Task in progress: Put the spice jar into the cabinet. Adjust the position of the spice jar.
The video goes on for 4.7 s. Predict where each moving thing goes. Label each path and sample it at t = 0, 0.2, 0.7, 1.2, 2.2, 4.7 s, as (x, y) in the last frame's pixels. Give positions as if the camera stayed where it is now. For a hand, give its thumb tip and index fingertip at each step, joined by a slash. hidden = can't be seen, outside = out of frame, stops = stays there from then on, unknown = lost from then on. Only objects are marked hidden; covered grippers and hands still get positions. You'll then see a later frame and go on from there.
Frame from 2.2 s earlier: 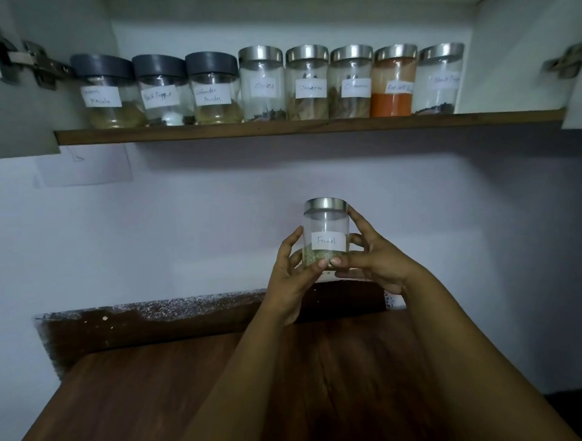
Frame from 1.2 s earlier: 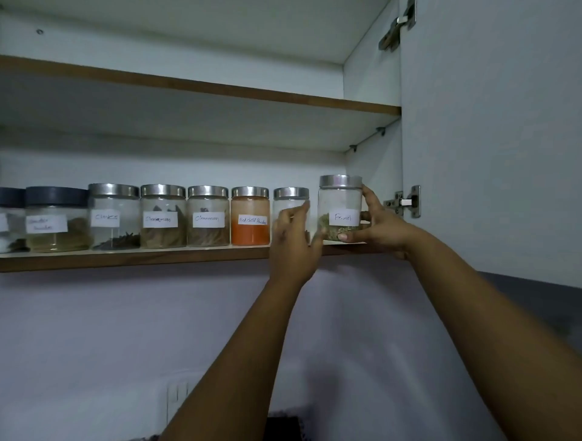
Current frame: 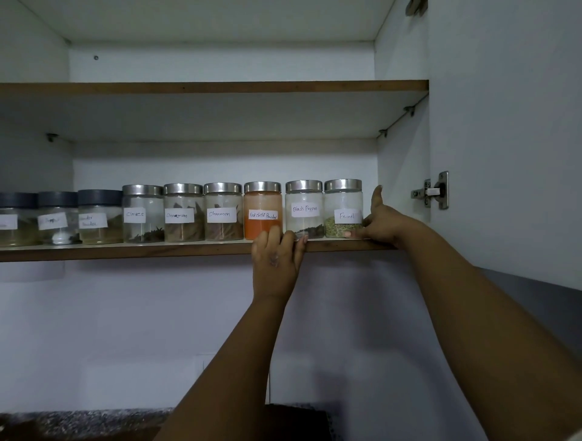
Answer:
grey-lidded garam masala jar: (16, 219) (16, 219) (16, 219) (16, 219) (8, 221) (68, 217)
left hand: (299, 236)/(290, 246) (299, 236)/(290, 246) (267, 240)/(265, 231) (119, 246)/(119, 232) (13, 181)/(17, 174) (73, 151)/(78, 157)
right hand: (344, 234)/(382, 185) (346, 232)/(388, 185) (303, 248)/(336, 206) (146, 252)/(161, 205) outside/(30, 175) (107, 146)/(112, 140)

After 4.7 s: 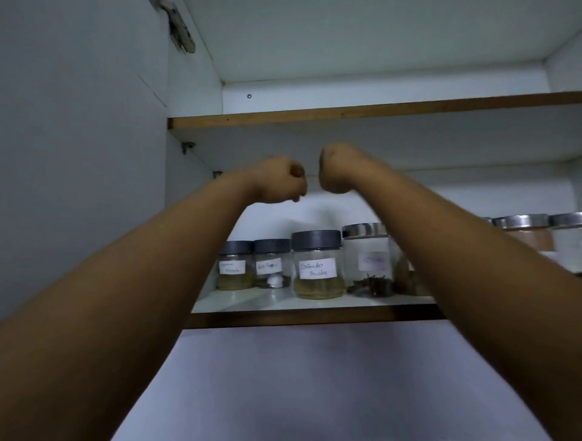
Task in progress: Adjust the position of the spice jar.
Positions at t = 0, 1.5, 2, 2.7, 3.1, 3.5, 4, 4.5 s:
steel-lidded cloves jar: (368, 260) (346, 259) (346, 260) (367, 259) stops
steel-lidded cinnamon jar: (409, 276) (409, 276) (409, 276) (409, 276) (421, 259) (402, 259) (387, 258) (389, 257)
steel-lidded cinnamon jar: (471, 250) (471, 250) (471, 250) (471, 250) (467, 257) (431, 256) (419, 257) (416, 257)
left hand: (303, 185)/(302, 191) (315, 245)/(315, 240) (315, 244)/(318, 234) (410, 193)/(414, 179) (437, 229)/(424, 221) (412, 237)/(408, 228) (392, 238)/(389, 229) (387, 234)/(385, 228)
right hand: (331, 178)/(326, 172) (342, 235)/(345, 232) (343, 237)/(338, 223) (477, 174)/(459, 178) (468, 220)/(454, 216) (437, 228)/(425, 222) (419, 231)/(421, 228) (421, 236)/(415, 229)

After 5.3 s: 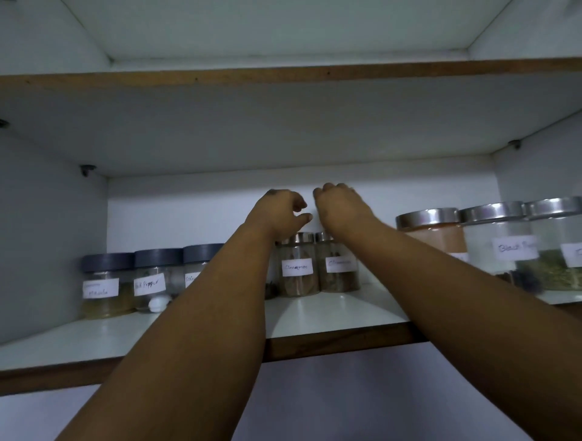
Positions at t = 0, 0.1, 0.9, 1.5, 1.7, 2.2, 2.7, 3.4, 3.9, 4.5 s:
steel-lidded red chilli powder jar: (435, 235) (435, 235) (435, 235) (423, 258) (400, 260) (378, 260) (374, 260) (366, 256) stops
steel-lidded black pepper jar: (502, 244) (502, 244) (502, 244) (486, 252) (457, 252) (423, 254) (420, 255) (422, 252) stops
left hand: (310, 214)/(303, 202) (303, 206)/(300, 202) (451, 165)/(452, 147) (433, 217)/(424, 213) (411, 223)/(403, 217) (387, 229)/(380, 225) (387, 230)/(378, 226) (487, 211)/(470, 216) (574, 285)/(561, 312) (570, 282)/(552, 306)
right hand: (332, 213)/(322, 191) (325, 207)/(315, 187) (520, 150)/(504, 148) (468, 208)/(454, 204) (452, 213)/(447, 216) (420, 225)/(413, 223) (418, 231)/(403, 220) (489, 153)/(461, 145) (576, 200)/(548, 195) (525, 209)/(537, 199)

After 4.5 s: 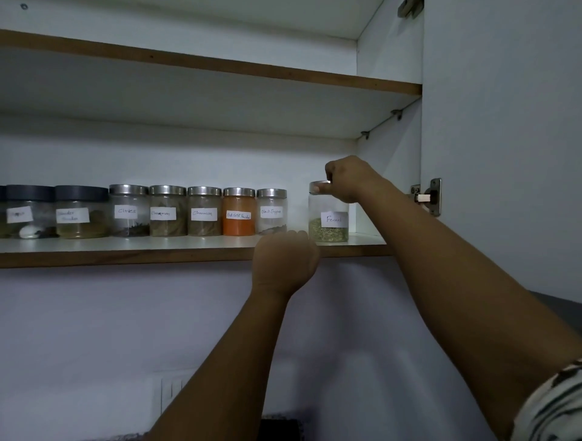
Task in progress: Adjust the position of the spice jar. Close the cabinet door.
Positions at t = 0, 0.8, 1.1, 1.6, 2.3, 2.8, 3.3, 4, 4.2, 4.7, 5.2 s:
steel-lidded fennel jar: (328, 212) (320, 213) (315, 214) (306, 213) stops
wooden cabinet door with small screw: (505, 132) (505, 132) (505, 132) (505, 132) (505, 132) (505, 132) (505, 132) (505, 132) (505, 132) (505, 132) outside
left hand: (306, 235)/(297, 250) (304, 236)/(296, 247) (304, 235)/(297, 246) (304, 235)/(296, 247) (304, 236)/(296, 247) (306, 235)/(296, 246) (305, 251)/(298, 260) (255, 398)/(190, 304) (390, 435)/(248, 253) unknown
right hand: (310, 185)/(331, 179) (315, 191)/(319, 183) (312, 195)/(316, 188) (313, 199)/(305, 186) (303, 205)/(306, 183) (306, 209)/(309, 168) (326, 238)/(328, 234) outside/(304, 369) (568, 415)/(541, 241) unknown

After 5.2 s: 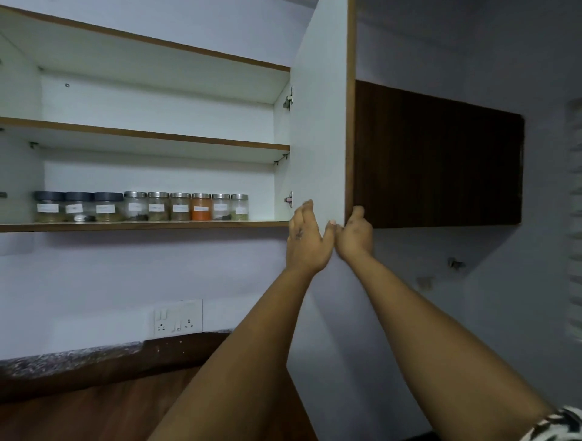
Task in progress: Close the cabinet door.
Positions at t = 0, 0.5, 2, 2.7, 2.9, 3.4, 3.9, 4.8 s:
wooden cabinet door with small screw: (321, 118) (277, 123) (254, 148) (232, 144) stops
left hand: (330, 219)/(309, 198) (267, 201)/(260, 176) (153, 211)/(156, 203) (103, 244)/(97, 222) (45, 275)/(33, 245) outside outside outside
right hand: (343, 220)/(350, 215) (253, 229)/(270, 207) (156, 230)/(167, 212) (110, 242)/(127, 219) (51, 270)/(75, 240) outside outside outside

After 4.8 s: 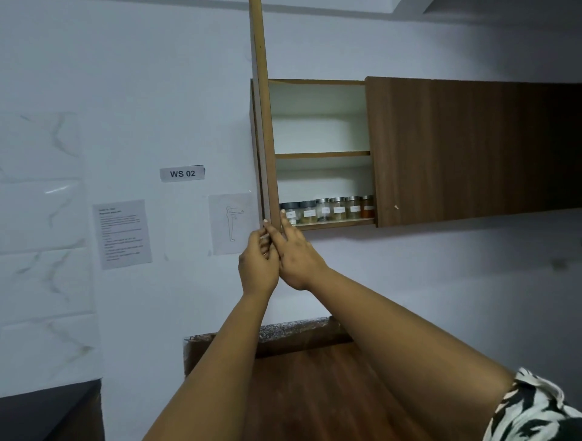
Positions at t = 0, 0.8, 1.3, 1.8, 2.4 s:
plain wooden cabinet door: (263, 123) (290, 142) (302, 145) (295, 149) (283, 153)
left hand: (272, 242)/(268, 231) (360, 230)/(346, 220) (387, 233)/(373, 221) (384, 224)/(374, 210) (368, 228)/(364, 211)
right hand: (273, 250)/(266, 220) (365, 229)/(357, 228) (389, 221)/(391, 216) (388, 213)/(387, 206) (376, 219)/(381, 205)

